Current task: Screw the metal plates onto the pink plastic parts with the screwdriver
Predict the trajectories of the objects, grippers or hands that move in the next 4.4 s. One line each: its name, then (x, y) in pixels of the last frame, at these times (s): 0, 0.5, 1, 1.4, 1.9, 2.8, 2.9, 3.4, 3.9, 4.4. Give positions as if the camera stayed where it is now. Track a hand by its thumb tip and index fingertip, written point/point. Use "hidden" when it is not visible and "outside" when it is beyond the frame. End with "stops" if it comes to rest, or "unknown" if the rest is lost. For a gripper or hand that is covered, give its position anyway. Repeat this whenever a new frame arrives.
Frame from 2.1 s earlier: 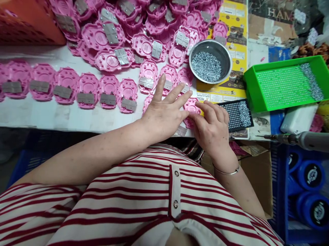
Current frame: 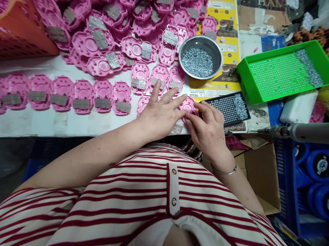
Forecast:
small brass spring contact: hidden hidden hidden (192, 111) (196, 113) (188, 103) (188, 100) (190, 95) (177, 109) (187, 117)
left hand: (177, 113)/(187, 112) (179, 108)/(181, 109) (179, 111)/(180, 115) (179, 110)/(180, 113) (179, 111)/(181, 115) (201, 94)/(193, 108) (199, 92)/(192, 107) (192, 80)/(193, 103) (176, 105)/(176, 114) (184, 114)/(185, 117)
right hand: (187, 121)/(186, 114) (186, 113)/(184, 111) (188, 110)/(186, 111) (192, 110)/(190, 109) (197, 113)/(196, 111) (192, 104)/(183, 100) (191, 104)/(184, 97) (192, 100)/(186, 87) (179, 119)/(172, 110) (190, 122)/(186, 116)

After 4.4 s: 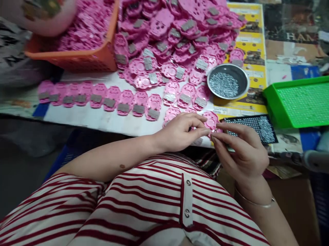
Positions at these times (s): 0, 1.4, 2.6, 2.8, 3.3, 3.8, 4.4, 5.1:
left hand: (208, 131)/(208, 134) (202, 137)/(206, 128) (202, 135)/(206, 128) (202, 133)/(206, 129) (209, 128)/(207, 128) (209, 127)/(204, 128) (207, 133)/(205, 130) (204, 129)/(206, 121)
right hand: (213, 139)/(211, 133) (216, 138)/(215, 131) (212, 136)/(212, 131) (221, 136)/(220, 131) (226, 140)/(226, 136) (227, 142)/(226, 138) (216, 132)/(213, 127) (207, 131)/(204, 129)

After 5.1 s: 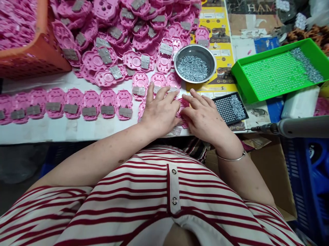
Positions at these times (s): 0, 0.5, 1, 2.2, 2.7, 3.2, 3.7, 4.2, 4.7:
pink plastic shell: (184, 112) (187, 114) (185, 116) (177, 111) (178, 106) (178, 102) (178, 104) (180, 106) (180, 107)
left hand: (181, 115)/(182, 107) (182, 118)/(184, 109) (177, 122)/(178, 112) (175, 114)/(175, 118) (178, 109)/(176, 113) (180, 108)/(176, 112) (181, 110)/(176, 113) (183, 113)/(174, 117) (183, 111)/(177, 116)
right hand: (184, 116)/(182, 115) (192, 109)/(188, 106) (187, 128)/(185, 114) (171, 129)/(173, 112) (180, 112)/(175, 107) (179, 111)/(176, 108) (179, 112)/(175, 103) (180, 114)/(178, 108) (179, 117)/(178, 115)

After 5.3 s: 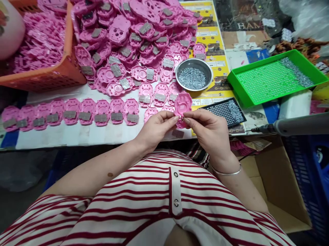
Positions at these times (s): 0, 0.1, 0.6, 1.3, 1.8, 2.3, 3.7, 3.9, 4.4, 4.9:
right hand: (183, 119)/(182, 115) (183, 120)/(181, 115) (182, 120)/(180, 116) (182, 127)/(179, 119) (181, 127)/(181, 119) (181, 126)/(180, 120) (181, 125)/(178, 120) (183, 125)/(177, 119) (187, 122)/(187, 110) (180, 126)/(179, 119)

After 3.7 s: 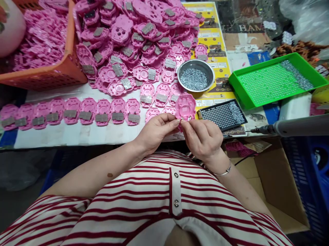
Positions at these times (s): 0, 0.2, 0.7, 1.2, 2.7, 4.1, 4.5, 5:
pink plastic shell: (186, 110) (184, 110) (182, 110) (183, 110) (186, 119) (189, 118) (184, 118) (186, 121)
left hand: (185, 118)/(178, 123) (184, 118)/(178, 122) (182, 115)/(177, 120) (182, 116)/(177, 122) (190, 141)/(189, 101) (193, 132)/(198, 105) (187, 131)/(192, 101) (182, 133)/(193, 106)
right hand: (183, 126)/(181, 121) (185, 126)/(179, 120) (189, 124)/(189, 112) (182, 127)/(181, 120) (192, 118)/(190, 114) (186, 125)/(189, 116) (189, 128)/(194, 120) (182, 136)/(184, 130)

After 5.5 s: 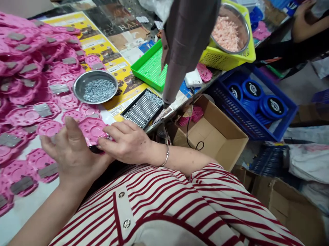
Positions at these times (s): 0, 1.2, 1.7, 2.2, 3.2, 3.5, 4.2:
pink plastic shell: (94, 132) (106, 129) (115, 126) (111, 124) stops
left hand: (115, 144)/(66, 116) (105, 141)/(89, 115) (127, 134)/(105, 111) (114, 135)/(106, 126) (110, 140)/(106, 132) (100, 142)/(98, 136) (111, 147)/(110, 135)
right hand: (103, 146)/(103, 141) (116, 145)/(105, 145) (130, 128)/(122, 123) (120, 132)/(113, 124) (120, 140)/(118, 134) (126, 144)/(116, 145) (124, 138)/(113, 144)

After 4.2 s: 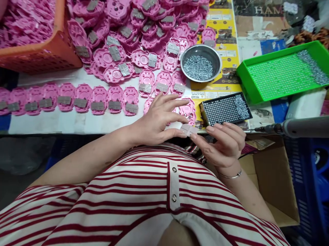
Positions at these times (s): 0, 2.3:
grey metal plate: (189, 130) (188, 118)
grey electric screwdriver: (304, 128) (286, 119)
left hand: (184, 135)/(187, 123) (189, 121)/(184, 114)
right hand: (194, 133)/(189, 135) (294, 110)/(298, 78)

